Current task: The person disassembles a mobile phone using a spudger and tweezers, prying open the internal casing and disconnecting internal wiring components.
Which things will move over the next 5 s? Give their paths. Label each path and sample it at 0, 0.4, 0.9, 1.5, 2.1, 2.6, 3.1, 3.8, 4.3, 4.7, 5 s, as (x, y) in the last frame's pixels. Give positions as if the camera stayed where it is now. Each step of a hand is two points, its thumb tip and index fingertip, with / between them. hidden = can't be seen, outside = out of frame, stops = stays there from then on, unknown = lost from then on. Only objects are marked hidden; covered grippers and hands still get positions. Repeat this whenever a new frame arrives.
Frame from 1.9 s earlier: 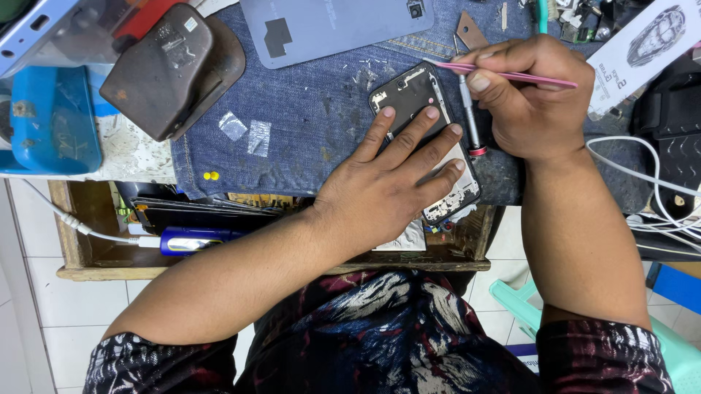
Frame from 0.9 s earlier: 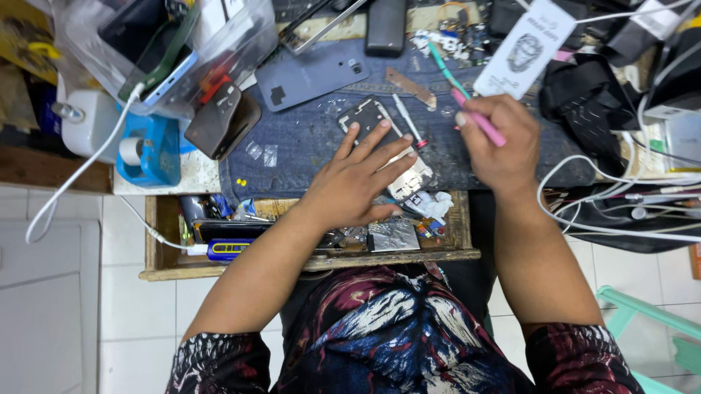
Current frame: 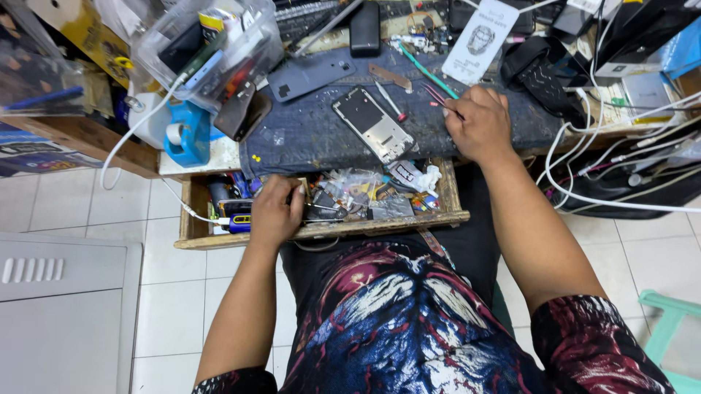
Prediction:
opened phone chassis: (373, 125) (373, 125) (373, 125) (373, 125) (367, 130) (388, 32) outside outside (380, 3) stops
left hand: (299, 189)/(296, 186) (296, 191)/(288, 203) (291, 186)/(284, 192) (294, 187)/(288, 189) (303, 192)/(297, 193) (336, 60)/(318, 43) outside outside outside outside outside
right hand: (447, 114)/(447, 108) (447, 124)/(449, 117) (405, 199)/(405, 190) (402, 201)/(403, 191) (391, 168)/(385, 146) (424, 43)/(419, 38) outside outside (374, 2)/outside stops

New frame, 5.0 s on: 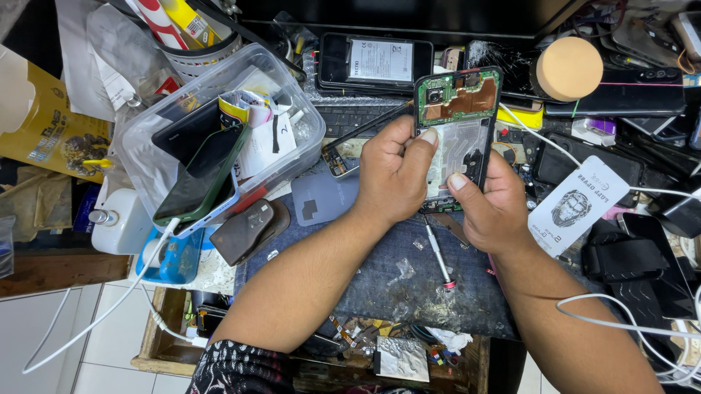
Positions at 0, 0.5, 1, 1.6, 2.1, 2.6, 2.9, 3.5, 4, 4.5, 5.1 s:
opened phone chassis: (456, 140) (451, 145) (468, 194) (461, 198) (456, 201) (448, 189) (447, 184) (445, 183) (443, 185) (444, 181) (467, 192)
left hand: (431, 134)/(443, 131) (431, 125)/(433, 126) (468, 166)/(469, 167) (464, 174)/(462, 165) (464, 174)/(464, 167) (452, 166)/(445, 162) (452, 164)/(444, 164) (448, 163)/(441, 163) (448, 166)/(438, 165) (446, 160)/(439, 158) (470, 173)/(468, 167)
right hand: (455, 178)/(447, 153) (452, 182)/(442, 159) (511, 168)/(508, 152) (498, 173)/(500, 172) (488, 173)/(489, 171) (617, 359)/(697, 352) (589, 383)/(662, 376) outside/(658, 390) (556, 385)/(627, 376) (489, 299)/(530, 268) (501, 181)/(503, 167)

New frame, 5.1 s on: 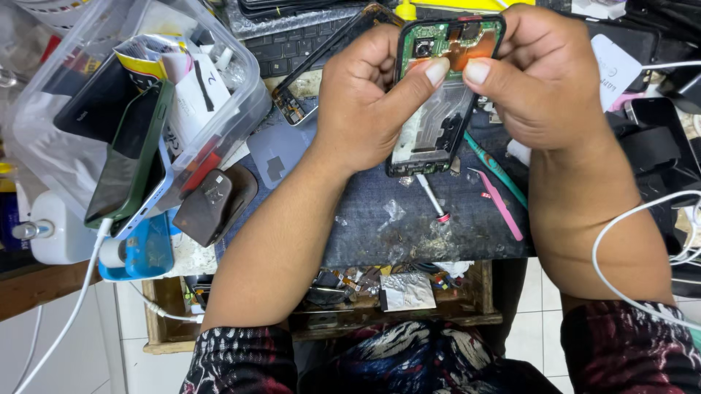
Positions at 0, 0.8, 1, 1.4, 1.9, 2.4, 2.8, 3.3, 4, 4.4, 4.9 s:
opened phone chassis: (437, 98) (446, 108) (446, 112) (441, 112) (444, 111) (434, 113) (431, 116) (438, 115) (436, 114) (451, 103) (448, 104)
left hand: (436, 72)/(432, 63) (439, 76)/(441, 68) (441, 77)/(444, 73) (438, 81)/(440, 71) (438, 86)/(436, 58) (437, 78)/(430, 57) (437, 75)/(429, 60) (438, 89)/(440, 60) (439, 83)/(439, 60) (446, 89)/(450, 58) (439, 85)/(445, 62)
right hand: (477, 74)/(478, 54) (476, 69)/(473, 72) (481, 72)/(478, 75) (477, 71)/(473, 66) (472, 78)/(474, 74) (460, 86)/(464, 76) (458, 93)/(460, 83) (471, 82)/(471, 67) (468, 84)/(467, 73) (493, 60)/(488, 43) (490, 64)/(484, 51)

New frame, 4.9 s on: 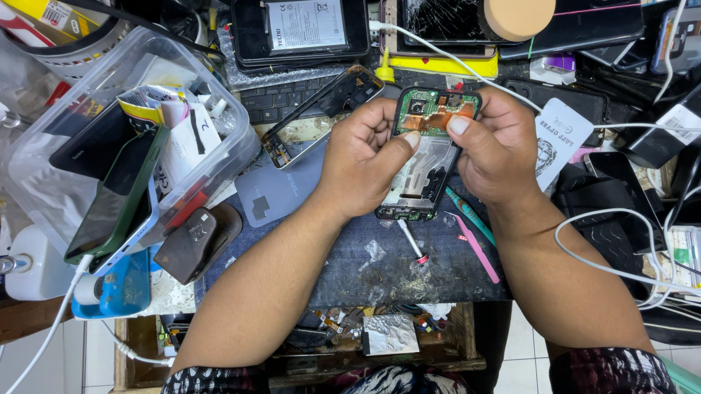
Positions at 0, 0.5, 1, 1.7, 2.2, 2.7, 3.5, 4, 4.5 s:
opened phone chassis: (424, 154) (424, 155) (424, 164) (426, 163) (426, 161) (425, 164) (421, 178) (421, 165) (426, 163)
left hand: (416, 139)/(421, 120) (415, 131)/(419, 125) (413, 130)/(418, 131) (416, 135)/(419, 133) (417, 135)/(420, 136) (415, 134)/(418, 137) (408, 130)/(419, 133) (414, 132)/(419, 129) (420, 139)/(424, 135)
right hand: (458, 123)/(453, 113) (457, 125)/(452, 113) (459, 128)/(453, 121) (459, 133)/(456, 133) (459, 135)/(459, 136) (456, 136)/(456, 136) (458, 137)/(453, 134) (456, 134)/(452, 135) (451, 137)/(451, 133)

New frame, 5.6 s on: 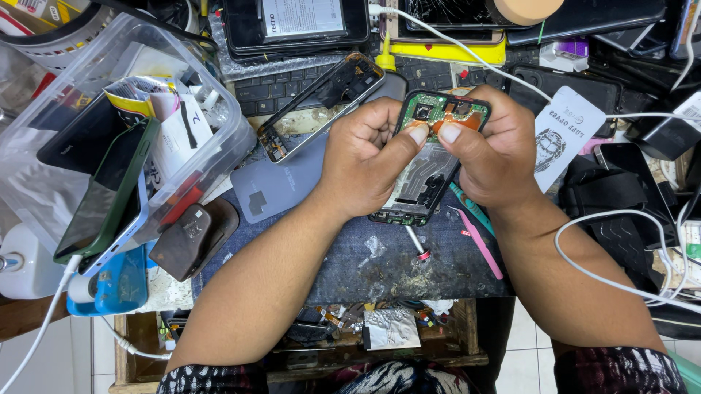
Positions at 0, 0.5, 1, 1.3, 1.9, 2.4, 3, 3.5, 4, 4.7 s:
opened phone chassis: (426, 159) (424, 160) (424, 160) (424, 159) (421, 146) (411, 126) (408, 136) (391, 143) (345, 108) (383, 135)
rusty flat blade: hidden hidden hidden hidden (435, 204) (435, 204) (435, 204) (435, 204) (412, 185) (426, 196)
left hand: (422, 133)/(423, 131) (421, 131)/(423, 131) (420, 131)/(422, 131) (420, 130)/(422, 128) (405, 114)/(386, 68) (390, 117)/(418, 91) (365, 85)/(433, 80) (335, 98)/(423, 77) (257, 81)/(353, 80) (318, 72)/(414, 52)
right hand: (452, 131)/(453, 128) (451, 130)/(452, 123) (449, 131)/(452, 122) (450, 130)/(451, 123) (472, 128)/(438, 112) (426, 152)/(430, 91) (409, 168)/(422, 112) (462, 137)/(468, 123) (439, 210)/(445, 203) (458, 203)/(449, 192)

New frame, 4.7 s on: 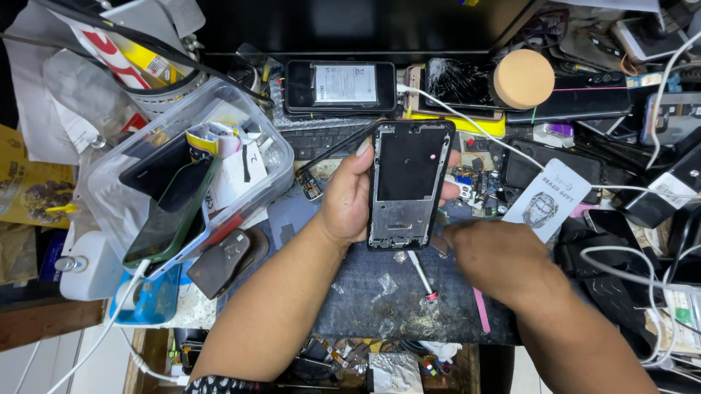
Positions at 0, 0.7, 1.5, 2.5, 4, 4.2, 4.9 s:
opened phone chassis: (409, 186) (421, 195) (437, 216) (441, 210) (442, 209) (443, 210) (447, 214)
pink tweezers: (481, 306) (475, 274) (524, 176) (497, 179) (497, 181) (496, 181) (491, 181)
rusty flat blade: (440, 243) (452, 241) (474, 238) hidden hidden hidden hidden
left hand: (365, 138)/(435, 129) (382, 145)/(450, 142) (414, 164)/(470, 170) (421, 162)/(471, 173) (425, 168)/(467, 170) (427, 170)/(467, 172) (430, 172)/(476, 177)
right hand: (468, 252)/(461, 243) (469, 291)/(486, 277) (524, 183)/(518, 157) (515, 179)/(514, 163) (516, 181)/(514, 165) (516, 182)/(514, 167) (512, 183)/(505, 172)

